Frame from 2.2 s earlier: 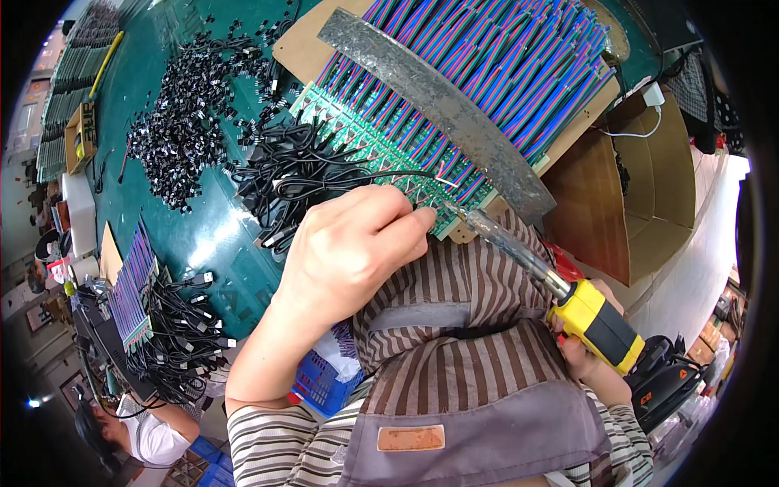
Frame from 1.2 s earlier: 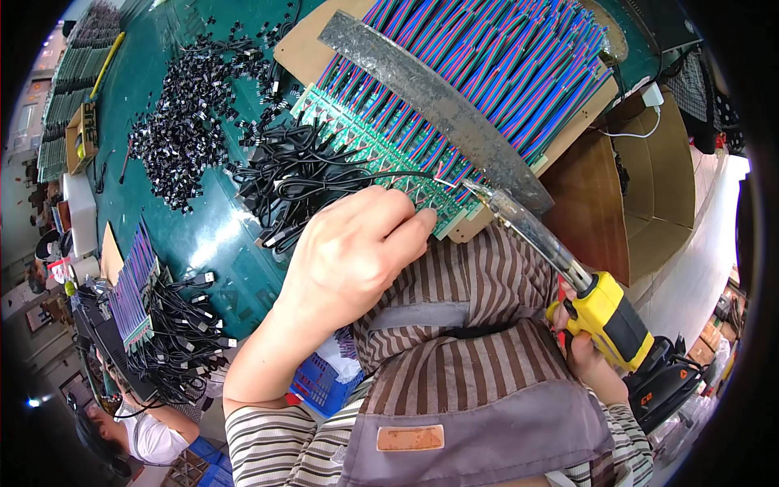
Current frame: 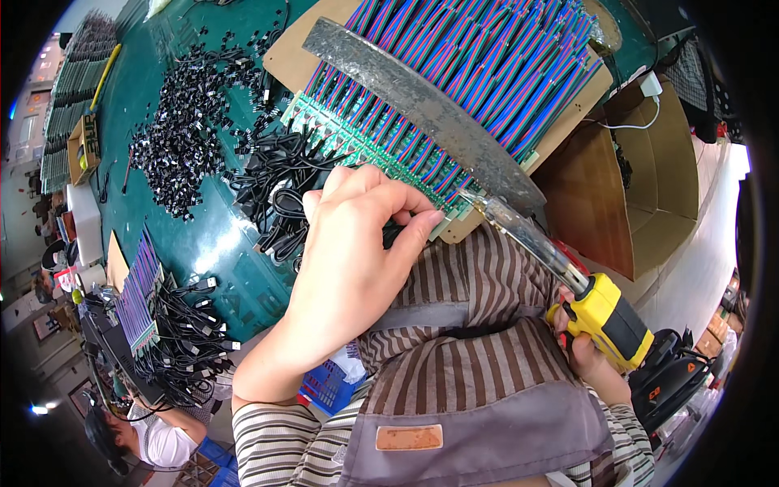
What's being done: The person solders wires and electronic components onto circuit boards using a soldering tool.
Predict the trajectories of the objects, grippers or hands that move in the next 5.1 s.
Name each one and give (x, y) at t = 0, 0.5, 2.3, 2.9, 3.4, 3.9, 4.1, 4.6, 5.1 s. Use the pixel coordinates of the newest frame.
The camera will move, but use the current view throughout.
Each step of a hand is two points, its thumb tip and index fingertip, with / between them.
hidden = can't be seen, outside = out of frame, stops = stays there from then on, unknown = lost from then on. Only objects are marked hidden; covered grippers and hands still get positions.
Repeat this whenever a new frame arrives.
yellow soldering gun: (592, 296) (588, 295) (582, 301) (578, 305) (569, 308) (579, 311) (581, 308) (575, 308) (580, 302)
black USB cable: (290, 207) (286, 210) (278, 219) (286, 230) (282, 227) (281, 228) stops
left hand: (423, 220)/(415, 214) (413, 215)/(409, 210) (414, 223)/(412, 214) (415, 248)/(430, 229) stops
right hand: (571, 336)/(557, 323) (566, 342)/(559, 317) (557, 347)/(557, 315) (555, 346)/(553, 323) (553, 334)/(557, 313) (552, 341)/(556, 317) (557, 340)/(560, 316) stops

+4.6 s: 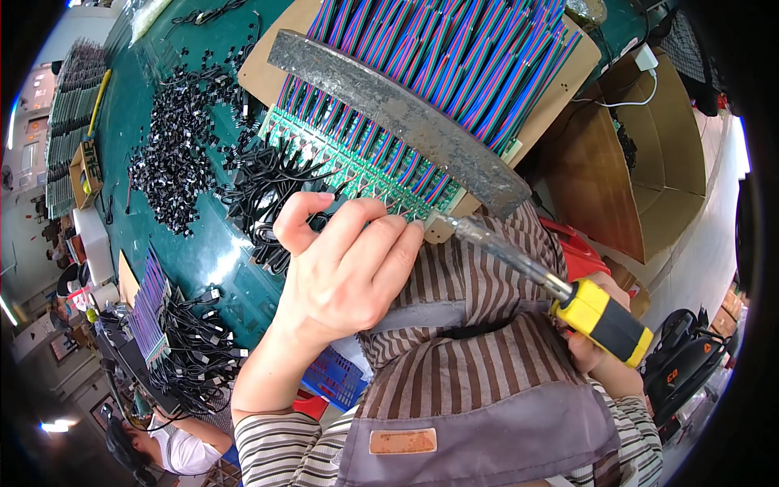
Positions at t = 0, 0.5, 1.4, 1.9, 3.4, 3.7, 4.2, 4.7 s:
yellow soldering gun: (578, 301) (584, 293) (564, 293) (597, 285) (494, 72) (504, 56) (497, 41) (495, 36)
green circuit board strip with ribbon wires and black cables: (352, 170) (352, 170) (352, 170) (352, 170) (351, 178) (216, 284) (193, 304) (166, 322)
left hand: (400, 248)/(413, 229) (399, 248)/(413, 231) (403, 248)/(406, 228) (404, 241)/(409, 220) (261, 156)/(266, 165) (121, 320)/(132, 320) (164, 345)/(161, 347) (175, 286)/(147, 270)
right hand: (557, 331)/(562, 308) (564, 332)/(564, 302) (550, 320)/(559, 300) (570, 318)/(569, 296) (460, 157)/(496, 79) (478, 135)/(510, 69) (491, 117)/(513, 55) (481, 130)/(509, 64)

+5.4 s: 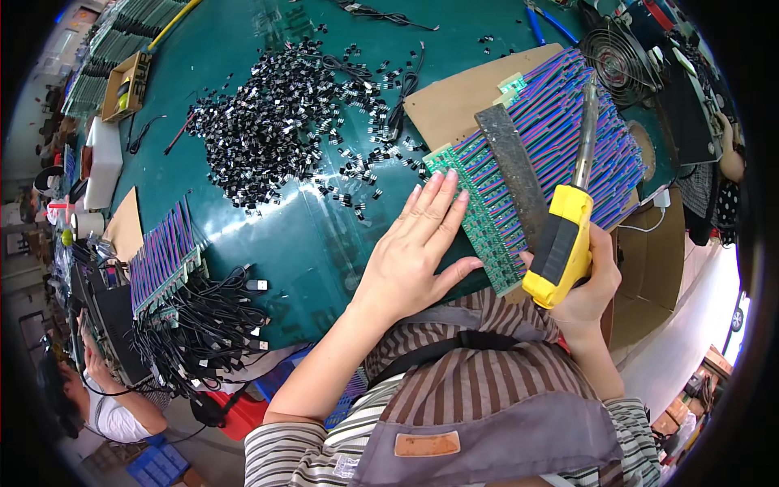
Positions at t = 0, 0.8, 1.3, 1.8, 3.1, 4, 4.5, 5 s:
yellow soldering gun: (570, 209) (638, 238) (592, 242) (584, 234) (555, 273) (573, 280) (571, 272) (555, 271)
small black three-pin component: hidden (382, 189) (516, 306) (509, 302) (430, 178) (431, 176) hidden hidden
left hand: (468, 257)/(467, 198) (372, 191)/(366, 191) (503, 307)/(503, 302) (496, 310)/(498, 306) (419, 168)/(423, 175) (421, 168)/(425, 173) (389, 165)/(380, 155) (386, 171)/(380, 164)
right hand: (532, 255)/(575, 217) (615, 302)/(598, 240) (515, 316)/(540, 267) (511, 311)/(538, 258) (528, 327)/(527, 305) (536, 327)/(532, 315) (537, 333)/(543, 288) (531, 324)/(529, 304)

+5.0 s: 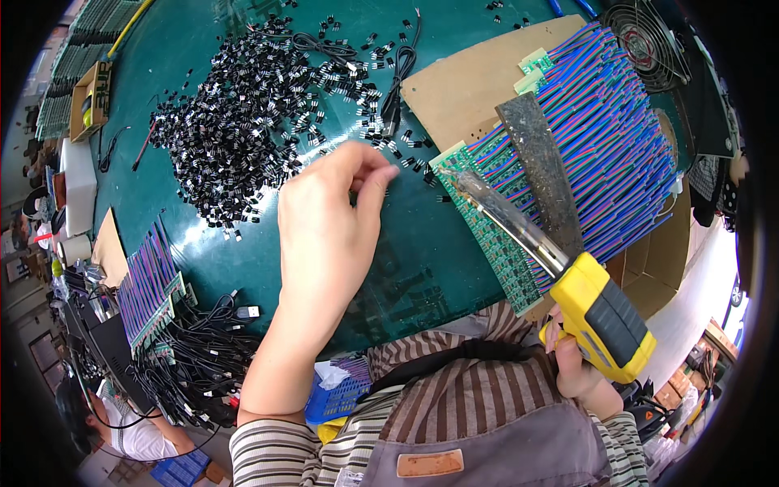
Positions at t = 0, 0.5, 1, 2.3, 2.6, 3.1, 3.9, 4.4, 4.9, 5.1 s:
yellow soldering gun: (578, 282) (594, 289) (581, 292) (586, 287) (582, 288) (597, 291) (587, 291) (580, 297) (603, 299) (596, 293)
small black three-pin component: (394, 168) (443, 190) (440, 185) hidden hidden hidden hidden hidden hidden hidden
small black three-pin component: hidden hidden hidden (372, 149) (360, 153) (454, 199) (444, 195) stops
left hand: (383, 174)/(375, 166) (434, 195)/(432, 185) (435, 182)/(432, 185) (361, 157)/(350, 145) (353, 159)/(345, 156) (447, 207)/(446, 201) (437, 197)/(439, 197) (439, 191)/(443, 201) unknown
right hand: (550, 342)/(548, 317) (554, 344)/(551, 327) (550, 351)/(551, 327) (553, 345)/(550, 321) (552, 347)/(548, 322) (560, 348)/(556, 324) (558, 342)/(554, 320) (551, 352)/(558, 330) (562, 349)/(561, 328) (559, 345)/(555, 326)

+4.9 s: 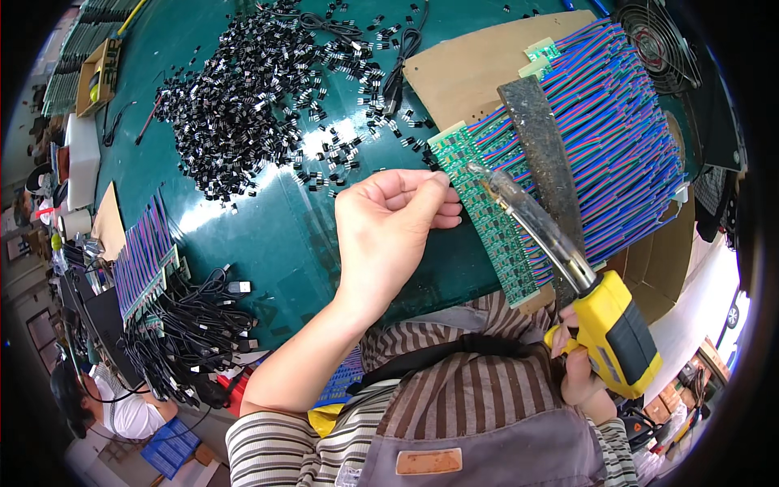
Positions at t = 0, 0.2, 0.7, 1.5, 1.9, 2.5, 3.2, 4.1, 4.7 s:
small black three-pin component: hidden hidden (370, 141) (455, 194) (454, 189) (451, 190) (452, 190) (454, 191) hidden

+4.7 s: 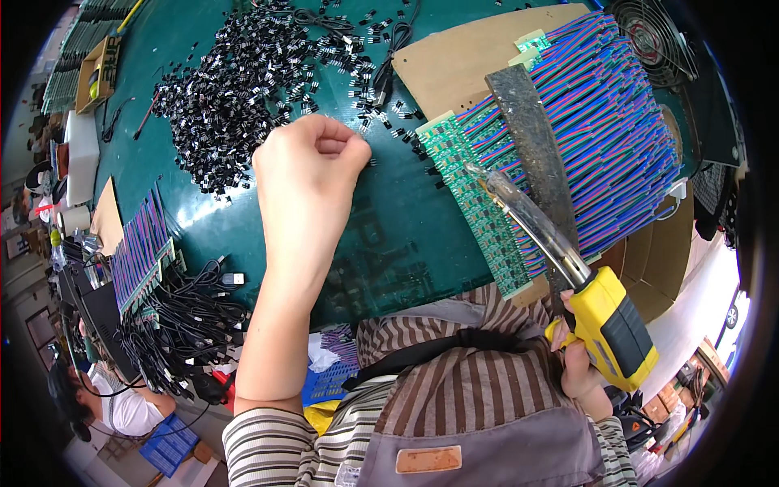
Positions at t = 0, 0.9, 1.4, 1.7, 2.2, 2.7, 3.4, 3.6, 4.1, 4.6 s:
yellow soldering gun: (598, 296) (588, 301) (586, 304) (581, 314) (607, 303) (600, 300) (596, 303) (592, 307) (584, 313) (584, 321)
small black three-pin component: (366, 142) (450, 191) (451, 190) (453, 189) (452, 193) hidden hidden hidden hidden hidden
small black three-pin component: hidden hidden hidden hidden hidden (372, 123) (456, 203) stops
left hand: (354, 141)/(347, 139) (444, 187)/(438, 193) (447, 188)/(440, 194) (449, 189)/(440, 192) (446, 194)/(438, 194) (364, 125)/(350, 127) (451, 210)/(444, 203) (449, 203)/(449, 204) stops
right hand: (565, 337)/(556, 320) (557, 343)/(553, 324) (556, 350)/(559, 328) (549, 352)/(560, 331) (573, 343)/(561, 332) (565, 340)/(559, 324) (561, 340)/(557, 323) (561, 344)/(556, 325) (552, 355)/(556, 334) (551, 358)/(555, 339)

